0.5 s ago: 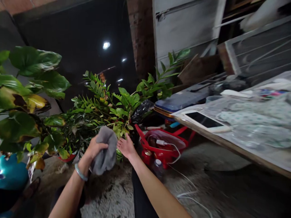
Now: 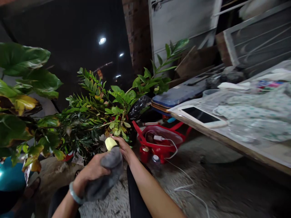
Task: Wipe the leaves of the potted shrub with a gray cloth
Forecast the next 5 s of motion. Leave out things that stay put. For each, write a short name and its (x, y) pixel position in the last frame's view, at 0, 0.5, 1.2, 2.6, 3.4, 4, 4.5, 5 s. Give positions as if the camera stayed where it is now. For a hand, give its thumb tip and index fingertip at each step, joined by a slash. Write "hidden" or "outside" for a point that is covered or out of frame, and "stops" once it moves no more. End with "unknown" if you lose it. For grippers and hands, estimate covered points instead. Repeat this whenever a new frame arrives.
gray cloth with yellow tag: (105, 174) (106, 175) (89, 123) (97, 152) (111, 147) (100, 168) (88, 169) (78, 173)
left hand: (108, 171)/(114, 156) (109, 168)/(113, 156) (89, 121)/(90, 120) (97, 148)/(98, 138) (110, 146)/(110, 139) (104, 160)/(105, 153) (91, 162)/(91, 154) (79, 166)/(76, 160)
right hand: (111, 137)/(111, 137) (117, 135)/(116, 139) (117, 136)/(117, 135) (116, 138)/(119, 138) unknown

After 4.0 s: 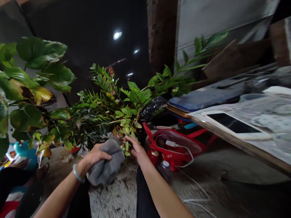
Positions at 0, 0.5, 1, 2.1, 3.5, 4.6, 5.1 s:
gray cloth with yellow tag: (107, 162) (96, 161) (85, 163) hidden (102, 151) (101, 164) (96, 164)
left hand: (111, 155)/(113, 148) (99, 155)/(99, 147) (87, 158)/(84, 152) unknown

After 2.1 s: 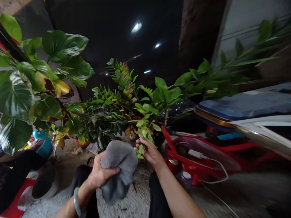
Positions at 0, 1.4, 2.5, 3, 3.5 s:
gray cloth with yellow tag: hidden (117, 150) (116, 163) (111, 162) (112, 150)

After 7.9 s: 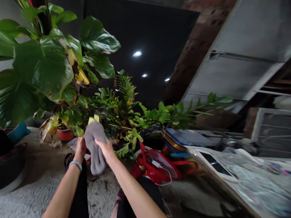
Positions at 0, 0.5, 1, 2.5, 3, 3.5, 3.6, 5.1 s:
gray cloth with yellow tag: (95, 146) (104, 149) (107, 153) (103, 150) (112, 142) (107, 140) (107, 157) (116, 153)
right hand: (94, 136)/(95, 134) (101, 144)/(101, 141) (108, 141)/(106, 143) (104, 142)/(102, 143) (114, 134)/(113, 136) (106, 137)/(104, 136) (108, 147)/(107, 147) (115, 150)/(114, 148)

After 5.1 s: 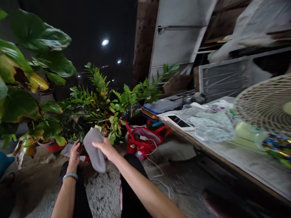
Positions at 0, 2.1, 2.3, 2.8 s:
gray cloth with yellow tag: (95, 149) (142, 152) (135, 132) (140, 135)
left hand: (80, 143)/(79, 141) (106, 136)/(105, 135) stops
right hand: (93, 148)/(93, 145) (144, 144)/(139, 143) (131, 132)/(132, 130) (138, 134)/(138, 128)

